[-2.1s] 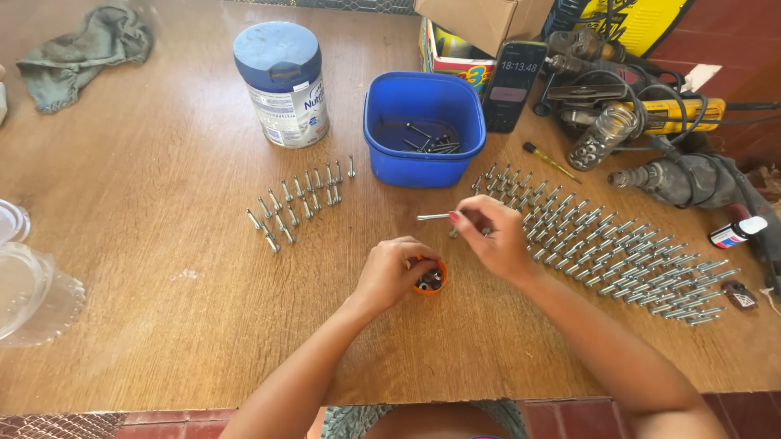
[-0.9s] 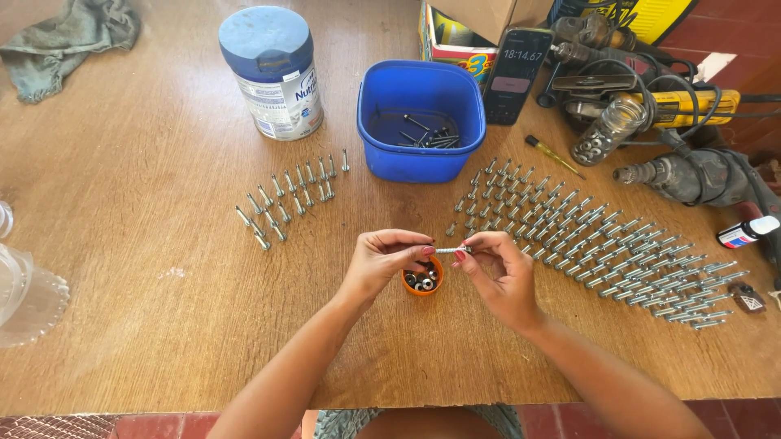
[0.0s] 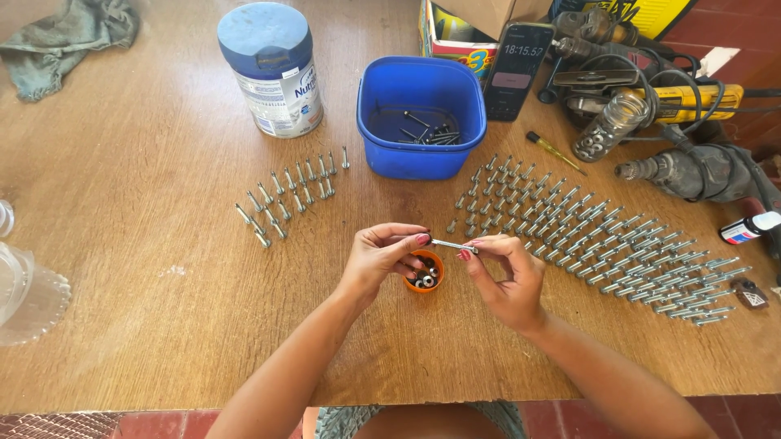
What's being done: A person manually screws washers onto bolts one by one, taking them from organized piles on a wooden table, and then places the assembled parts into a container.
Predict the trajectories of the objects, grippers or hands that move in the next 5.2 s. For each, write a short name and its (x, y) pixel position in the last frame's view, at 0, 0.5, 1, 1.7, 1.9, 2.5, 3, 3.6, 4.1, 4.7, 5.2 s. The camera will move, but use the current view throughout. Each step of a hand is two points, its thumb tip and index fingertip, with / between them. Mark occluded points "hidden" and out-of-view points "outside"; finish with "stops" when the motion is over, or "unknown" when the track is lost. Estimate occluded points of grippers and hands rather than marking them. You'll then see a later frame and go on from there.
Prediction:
left hand: (426, 239)/(425, 230) (427, 239)/(429, 229) (427, 241)/(427, 226) (429, 241)/(431, 228) (435, 249)/(434, 231) (438, 255)/(433, 236) stops
right hand: (466, 254)/(476, 249) (465, 253)/(475, 250) (457, 257)/(468, 253) (467, 247)/(473, 243) (467, 243)/(472, 242) (465, 245)/(467, 236) (471, 240)/(461, 257) (465, 245)/(456, 246) (464, 252)/(461, 228) (463, 247)/(457, 240) (466, 244)/(456, 236)

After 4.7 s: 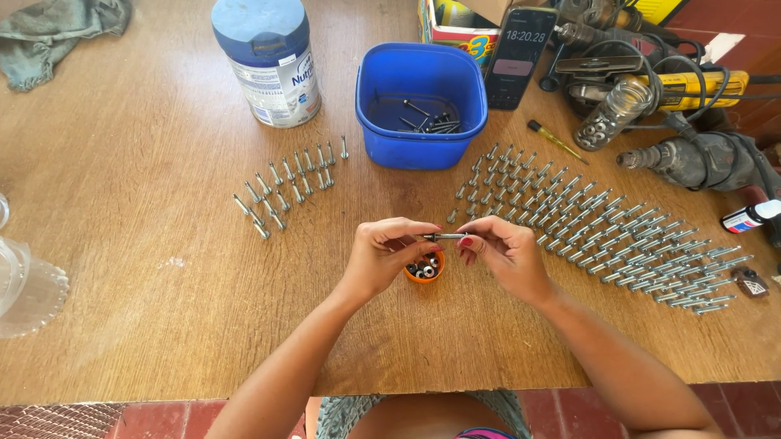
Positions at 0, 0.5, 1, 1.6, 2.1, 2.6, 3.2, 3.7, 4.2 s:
right hand: (464, 238)/(458, 230) (467, 234)/(457, 226) (464, 237)/(463, 229) (455, 243)/(454, 222) (465, 233)/(457, 243) (453, 247)/(456, 226) (465, 235)/(463, 267) (458, 242)/(459, 230) (468, 234)/(467, 271)

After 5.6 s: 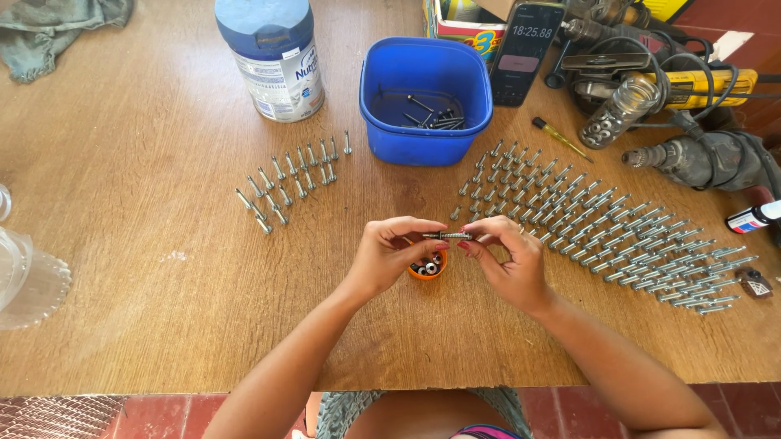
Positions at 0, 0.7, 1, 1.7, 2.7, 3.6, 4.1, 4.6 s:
left hand: (445, 246)/(443, 226) (452, 253)/(451, 231) (447, 247)/(445, 227) (447, 247)/(444, 227) (449, 250)/(447, 231) (455, 258)/(452, 236) (443, 246)/(442, 230) (450, 259)/(450, 236)
right hand: (466, 240)/(467, 227) (471, 231)/(462, 257) (463, 241)/(465, 230) (463, 240)/(455, 232) (463, 244)/(456, 237) (469, 234)/(457, 267) (461, 245)/(460, 236) (462, 243)/(461, 255)

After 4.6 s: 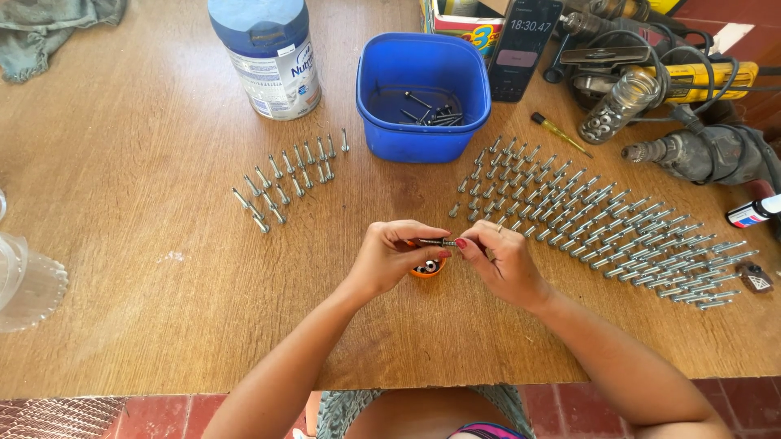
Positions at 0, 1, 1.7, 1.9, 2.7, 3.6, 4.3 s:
right hand: (459, 238)/(459, 251) (455, 241)/(456, 238) (456, 241)/(455, 228) (455, 241)/(455, 230) (455, 243)/(453, 232) (463, 239)/(456, 244) (454, 244)/(448, 244)

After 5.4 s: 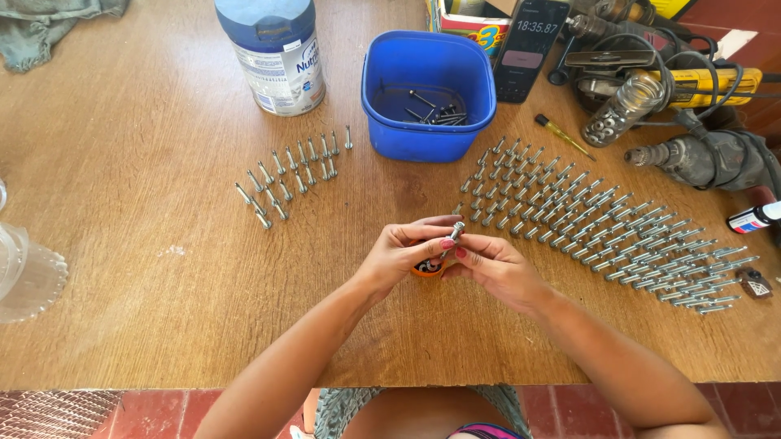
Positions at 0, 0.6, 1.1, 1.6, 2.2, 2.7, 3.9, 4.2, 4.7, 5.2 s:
left hand: (453, 245)/(456, 227) (459, 254)/(461, 238) (454, 253)/(457, 238) (459, 257)/(463, 242) stops
right hand: (457, 252)/(433, 241) (448, 264)/(449, 252) (454, 255)/(436, 245) (449, 270)/(454, 257) (456, 257)/(440, 252) (450, 263)/(434, 245) (455, 257)/(437, 251) (456, 260)/(447, 256) (456, 264)/(436, 252) (452, 272)/(447, 263)

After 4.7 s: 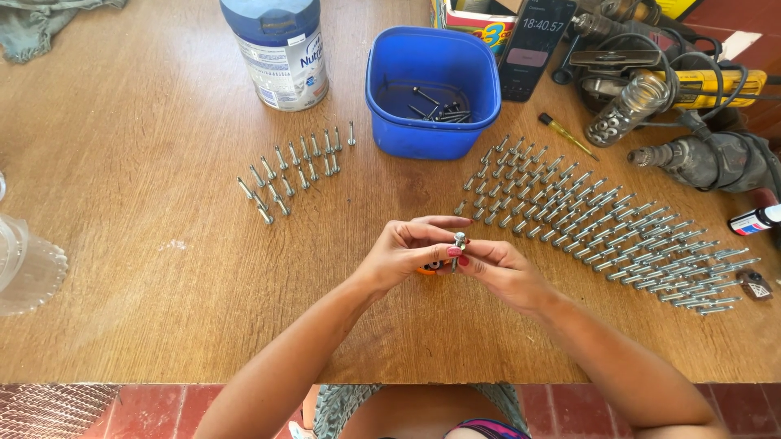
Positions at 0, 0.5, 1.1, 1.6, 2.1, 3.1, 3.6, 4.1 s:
right hand: (457, 260)/(438, 248) (453, 267)/(448, 259) (459, 263)/(442, 255) (453, 278)/(450, 262) (458, 263)/(440, 252) (455, 258)/(440, 249) (450, 273)/(448, 256) (455, 259)/(442, 254)

